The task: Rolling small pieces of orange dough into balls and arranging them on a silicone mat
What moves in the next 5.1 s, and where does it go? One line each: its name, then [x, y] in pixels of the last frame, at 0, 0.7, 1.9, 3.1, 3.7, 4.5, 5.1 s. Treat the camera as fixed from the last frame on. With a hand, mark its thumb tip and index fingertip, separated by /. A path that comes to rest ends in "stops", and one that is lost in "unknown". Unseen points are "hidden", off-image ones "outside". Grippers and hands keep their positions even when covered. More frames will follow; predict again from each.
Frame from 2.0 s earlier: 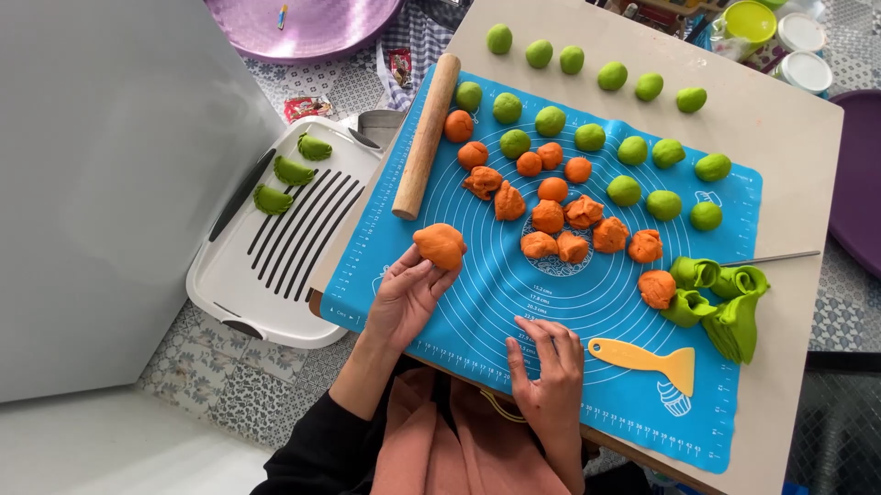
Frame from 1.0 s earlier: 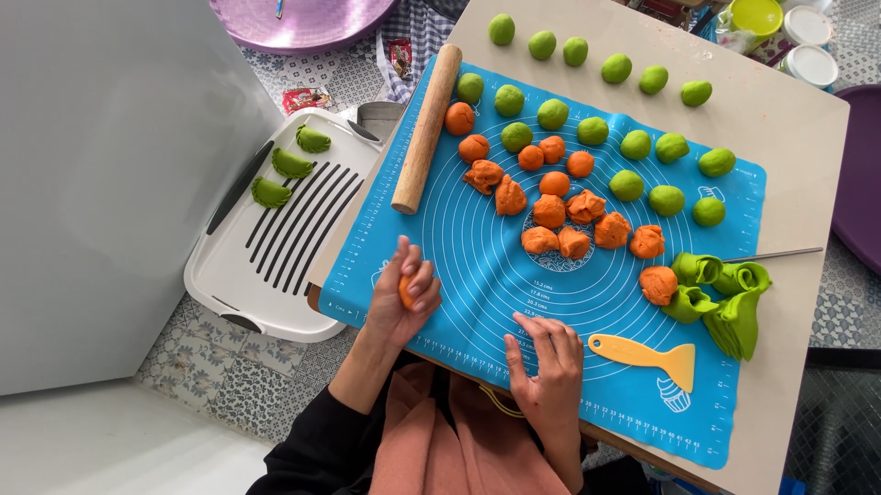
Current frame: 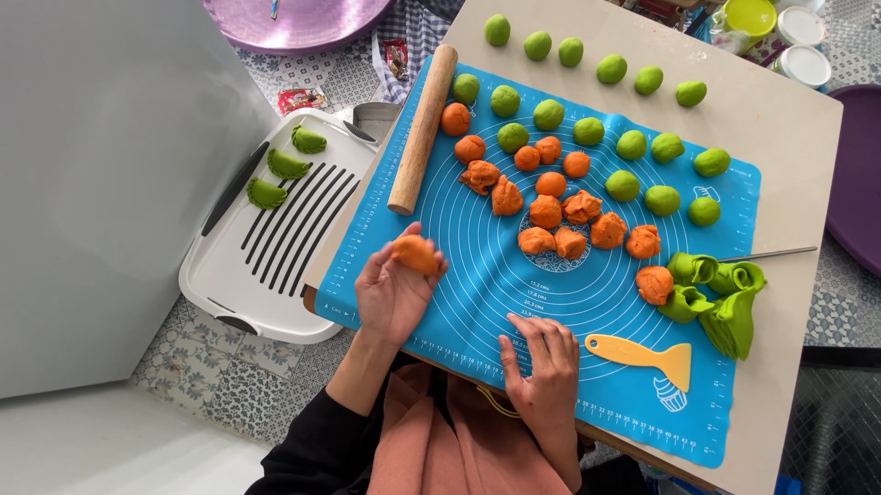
orange dough ball: [416, 254] [418, 268] [424, 267] [427, 265] [400, 297] [408, 260] [406, 274]
left hand: [392, 245]/[416, 228] [410, 245]/[427, 243] [426, 254]/[444, 245] [409, 241]/[449, 237] [404, 250]/[407, 307] [381, 236]/[414, 232] [383, 234]/[413, 265]

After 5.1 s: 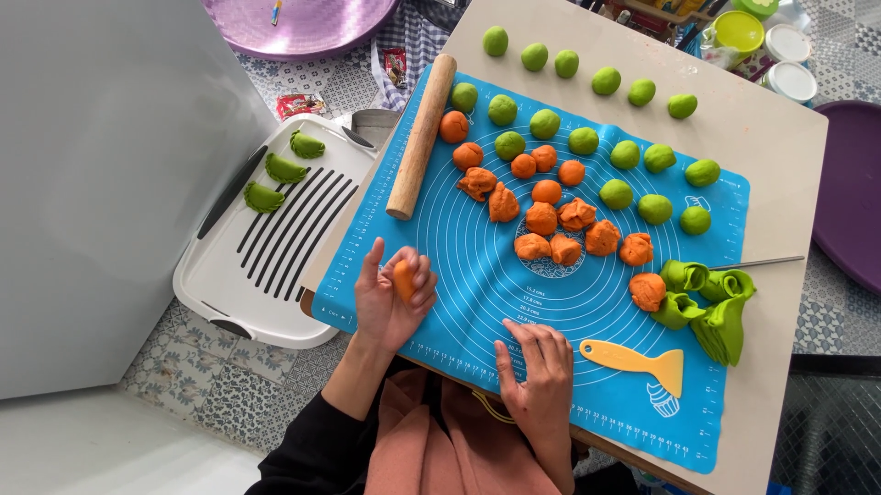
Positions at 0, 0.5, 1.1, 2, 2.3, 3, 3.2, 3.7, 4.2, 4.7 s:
orange dough ball: [403, 279] [406, 293] [391, 301] [401, 280] [388, 307] hidden hidden hidden hidden hidden
left hand: [381, 240]/[410, 270] [394, 245]/[413, 264] [403, 242]/[392, 295] [402, 254]/[410, 249] [371, 238]/[383, 299] [489, 247]/[478, 190] [502, 265]/[492, 207] [490, 283]/[477, 222] [457, 376]/[446, 314] [487, 271]/[472, 212]
right hand: [498, 346]/[505, 324] [498, 346]/[505, 324] [498, 346]/[505, 324] [497, 345]/[504, 323] [495, 345]/[502, 324] [477, 351]/[485, 304] stops

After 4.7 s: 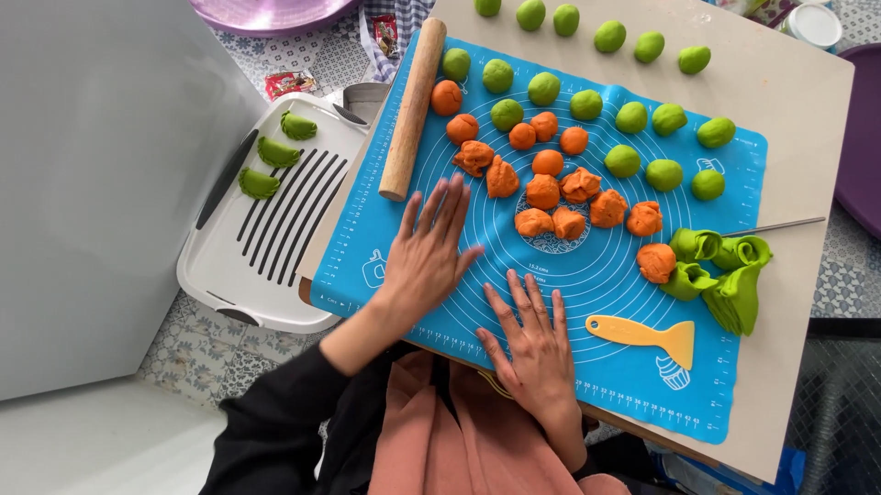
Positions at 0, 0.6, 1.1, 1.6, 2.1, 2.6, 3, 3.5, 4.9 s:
orange dough ball: hidden hidden [408, 293] hidden hidden hidden [443, 269] hidden hidden
left hand: [486, 250]/[468, 188] [470, 221]/[455, 166] [480, 350]/[458, 281] [479, 318]/[455, 247] [475, 230]/[456, 169] [407, 330]/[458, 288] [427, 280]/[431, 258] [443, 279]/[452, 261] [440, 253]/[424, 202]

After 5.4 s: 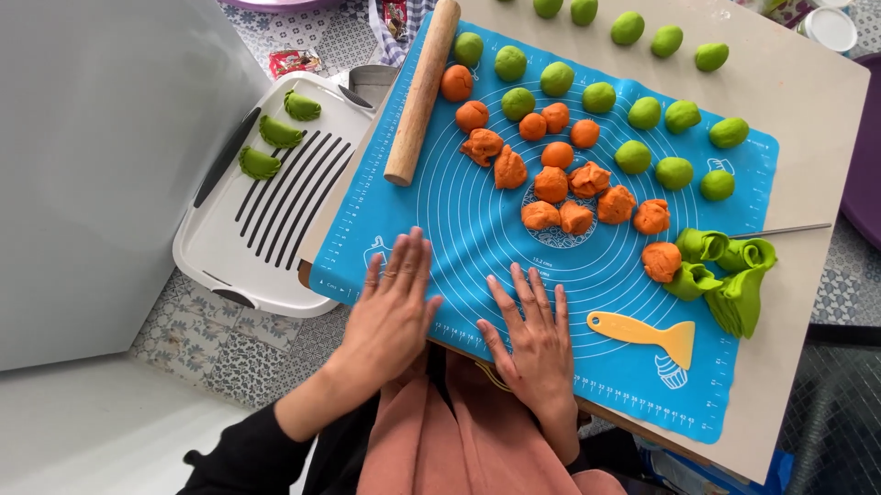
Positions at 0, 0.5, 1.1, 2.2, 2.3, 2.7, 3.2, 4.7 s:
orange dough ball: hidden hidden hidden hidden hidden [572, 287] [540, 311] hidden
left hand: [442, 300]/[427, 242] [486, 297]/[460, 239] [505, 229]/[530, 203] [541, 212]/[526, 236] [539, 210]/[526, 234] [537, 213]/[525, 236] stops
right hand: [478, 324]/[489, 279] [482, 323]/[490, 278] [472, 306]/[493, 252] [520, 255]/[564, 212] [504, 302]/[545, 258] [551, 290]/[595, 249] [518, 359]/[510, 309] [501, 315]/[537, 266]

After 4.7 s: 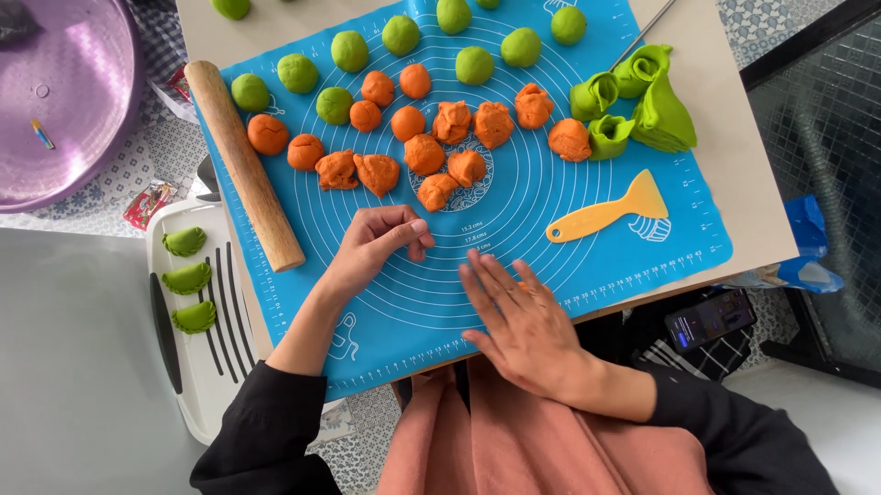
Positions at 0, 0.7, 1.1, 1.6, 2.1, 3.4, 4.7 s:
orange dough ball: hidden hidden hidden [532, 256] [512, 292] [534, 277] [528, 274]
right hand: [463, 331]/[456, 268] [496, 338]/[504, 274] [484, 224]/[504, 158] [523, 267]/[542, 200] [510, 345]/[508, 272] [524, 305]/[534, 239] [521, 319]/[537, 249]

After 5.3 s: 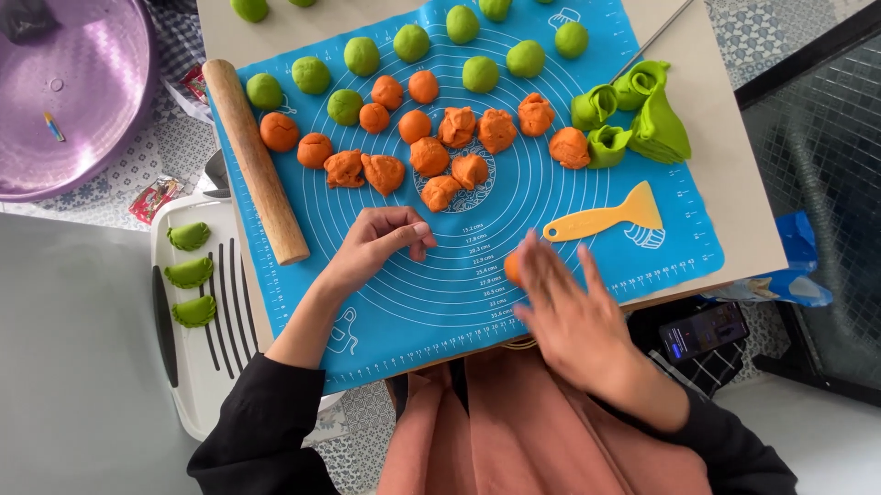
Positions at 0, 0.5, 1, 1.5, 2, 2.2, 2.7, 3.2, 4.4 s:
orange dough ball: [513, 267] [520, 256] [520, 256] [540, 275] [514, 258] [525, 256] [549, 249] [535, 279] [526, 245]
yellow plastic dough scraper: [608, 216] [608, 216] [652, 210] stops
rough orange dough piece: [570, 147] [570, 147] [570, 147] [570, 147] [570, 147] [570, 147] [570, 147] [570, 147] [518, 184]
right hand: [516, 309]/[514, 251] [601, 275]/[587, 227] [612, 228]/[601, 196] [531, 294]/[517, 235] [488, 261]/[491, 201] [481, 215]/[496, 147] [535, 255]/[555, 190] [529, 308]/[530, 248] [507, 204]/[514, 178]

